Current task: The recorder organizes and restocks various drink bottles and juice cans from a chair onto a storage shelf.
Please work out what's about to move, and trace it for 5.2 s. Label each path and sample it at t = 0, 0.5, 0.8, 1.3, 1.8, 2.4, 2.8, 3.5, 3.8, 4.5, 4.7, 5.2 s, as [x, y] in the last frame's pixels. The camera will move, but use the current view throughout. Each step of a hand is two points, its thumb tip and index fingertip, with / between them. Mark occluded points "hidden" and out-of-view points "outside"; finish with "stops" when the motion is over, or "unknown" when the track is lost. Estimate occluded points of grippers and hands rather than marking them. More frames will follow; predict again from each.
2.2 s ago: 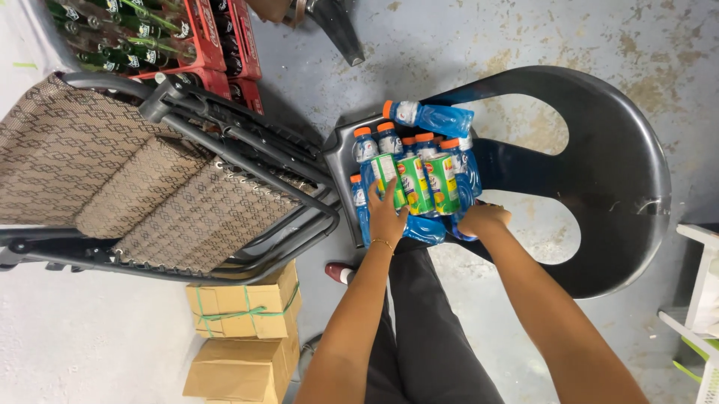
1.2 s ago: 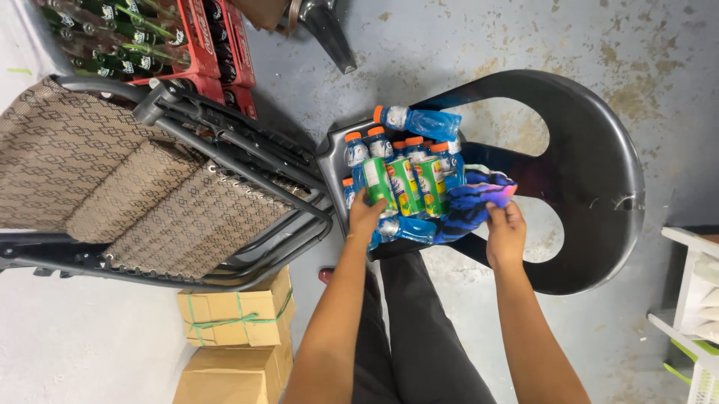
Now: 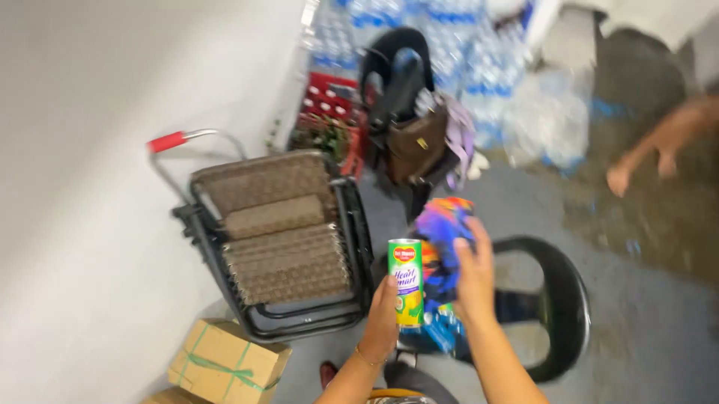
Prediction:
green Del Monte juice can: [406, 283] [353, 316] [319, 329] [289, 335] [271, 335] [331, 357] [342, 345] [344, 365] [333, 397] outside [290, 382] [290, 382]
multicolored cloth: [443, 247] [439, 262] [374, 299] [325, 328] [246, 393] [321, 322] [310, 327] [333, 329] [405, 295] [334, 377] outside [313, 370]
left hand: [394, 281]/[415, 277] [331, 311]/[376, 299] [288, 319]/[339, 304] [265, 333]/[306, 311] [300, 360]/[290, 311] [299, 349]/[322, 326] [312, 335]/[342, 322] [317, 347]/[349, 338] outside/[345, 353] outside/[326, 352] [250, 396]/[286, 346] [259, 403]/[281, 347]
right hand: [461, 245]/[470, 224] [435, 289]/[440, 252] [384, 308]/[396, 281] [338, 366]/[315, 333] outside/[231, 399] [311, 320]/[315, 275] [311, 362]/[325, 294] [338, 349]/[331, 317] [420, 305]/[406, 281] [330, 396]/[337, 379] outside/[294, 397] outside/[293, 364]

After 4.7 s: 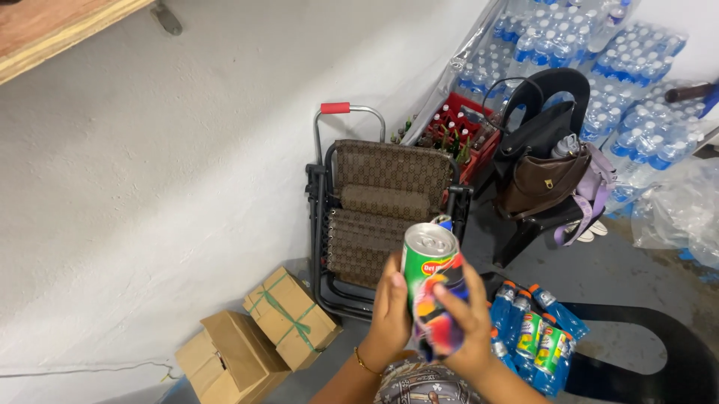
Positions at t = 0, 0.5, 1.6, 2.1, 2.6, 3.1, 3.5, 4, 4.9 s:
green Del Monte juice can: [430, 281] [440, 274] [433, 295] [418, 288] [440, 285] [439, 307] [440, 313] [407, 268] [438, 303]
multicolored cloth: [440, 309] [453, 274] [460, 252] [443, 257] [474, 270] [457, 273] [464, 272] [418, 302] [459, 252]
left hand: [402, 278]/[424, 257] [420, 278]/[428, 252] [425, 292]/[435, 274] [410, 269]/[420, 263] [428, 268]/[442, 266] [440, 295]/[439, 271] [440, 302]/[459, 297] [386, 250]/[415, 245] [419, 266]/[460, 281]
right hand: [417, 329]/[440, 287] [426, 311]/[446, 260] [453, 267]/[453, 228] [426, 312]/[461, 224] [459, 286]/[467, 252] [451, 304]/[451, 264] [460, 299]/[457, 274] [411, 337]/[404, 294] [450, 265]/[453, 247]

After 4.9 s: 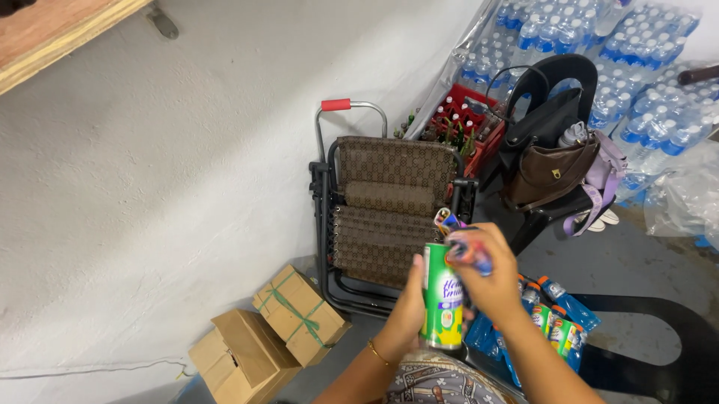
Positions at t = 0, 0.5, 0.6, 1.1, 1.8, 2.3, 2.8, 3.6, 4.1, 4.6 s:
green Del Monte juice can: [443, 295] [424, 287] [425, 287] [396, 268] [397, 275] [420, 283] [442, 301] [389, 263] stops
multicolored cloth: [463, 244] [425, 252] [427, 241] [421, 293] [421, 296] [447, 270] [470, 258] [446, 301] [437, 287] [465, 269]
left hand: [423, 258]/[465, 273] [421, 269]/[432, 252] [403, 262]/[415, 244] [373, 246]/[398, 244] [373, 248]/[399, 249] [403, 255]/[422, 250] [416, 267]/[441, 272] [363, 245]/[389, 234] [362, 244]/[398, 246] [372, 245]/[374, 237]
right hand: [454, 257]/[457, 239] [409, 280]/[410, 244] [412, 264]/[413, 231] [410, 319]/[408, 285] [413, 326]/[406, 303] [435, 294]/[434, 272] [456, 284]/[461, 259] [439, 310]/[444, 275] [420, 314]/[422, 292] [465, 277]/[465, 264]

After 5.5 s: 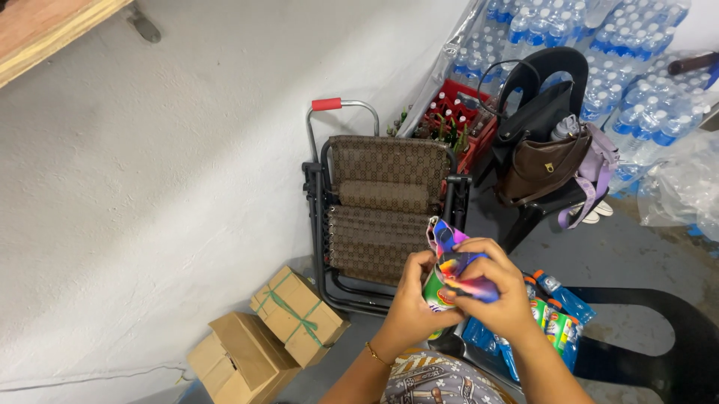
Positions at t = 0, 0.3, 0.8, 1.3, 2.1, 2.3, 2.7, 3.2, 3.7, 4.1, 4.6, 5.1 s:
green Del Monte juice can: [442, 299] [441, 296] [401, 260] [242, 213] outside outside outside outside outside outside outside outside
multicolored cloth: [458, 264] [473, 263] [425, 287] [329, 224] outside outside outside outside outside outside outside [157, 162]
left hand: [466, 309]/[438, 257] [467, 308]/[440, 259] [424, 273]/[385, 230] [275, 245]/[236, 200] outside outside outside outside outside outside outside [28, 135]/[23, 59]
right hand: [447, 295]/[465, 282] [508, 253]/[479, 267] [407, 298]/[417, 265] [302, 242]/[298, 185] outside outside outside outside outside outside outside [38, 168]/[46, 121]

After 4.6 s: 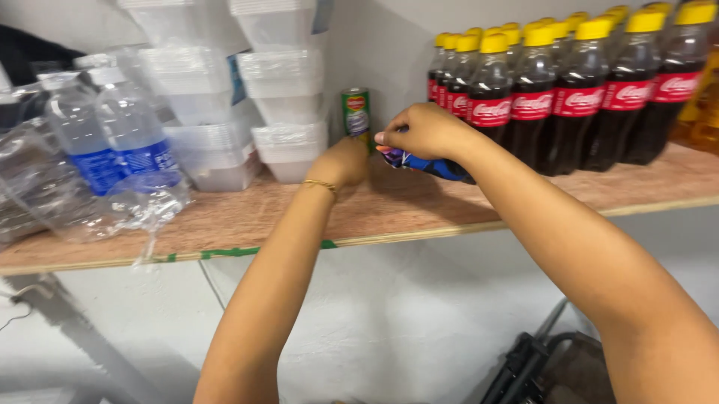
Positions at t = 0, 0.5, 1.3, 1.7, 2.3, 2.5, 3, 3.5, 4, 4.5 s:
multicolored cloth: [425, 163] [648, 278] outside outside outside outside outside outside outside outside
left hand: [364, 163]/[361, 153] [546, 215]/[561, 177] outside outside outside outside outside outside outside outside
right hand: [380, 142]/[389, 141] [589, 246]/[576, 217] outside outside outside outside outside outside outside outside

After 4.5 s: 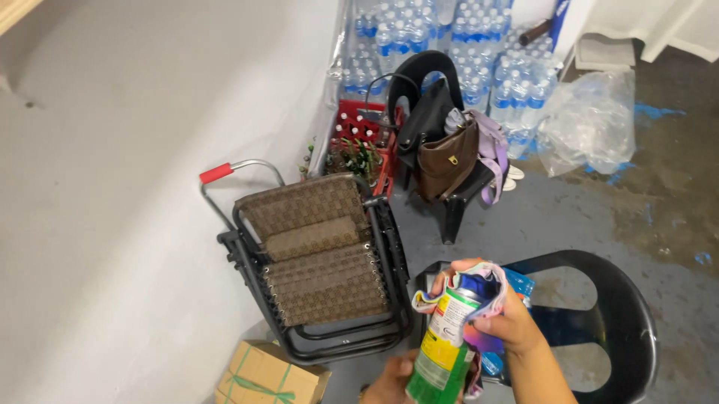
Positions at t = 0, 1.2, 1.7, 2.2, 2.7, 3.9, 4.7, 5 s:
multicolored cloth: [472, 309] [446, 343] [474, 373] [566, 363] [580, 279] [509, 311] [484, 360] [445, 354]
green Del Monte juice can: [445, 346] [427, 369] outside [415, 393] [406, 381] [400, 366] [412, 381] [404, 369]
left hand: [413, 362]/[453, 352] [444, 403]/[429, 341] outside/[441, 348] outside/[416, 349] outside/[407, 358] [388, 398]/[401, 349] [392, 385]/[415, 347] [386, 372]/[421, 335]
right hand: [482, 325]/[452, 268] [437, 369]/[436, 339] [488, 401]/[463, 362] [631, 372]/[580, 317] [638, 259]/[594, 250] [490, 326]/[485, 282] [456, 368]/[439, 345] [416, 375]/[413, 316]

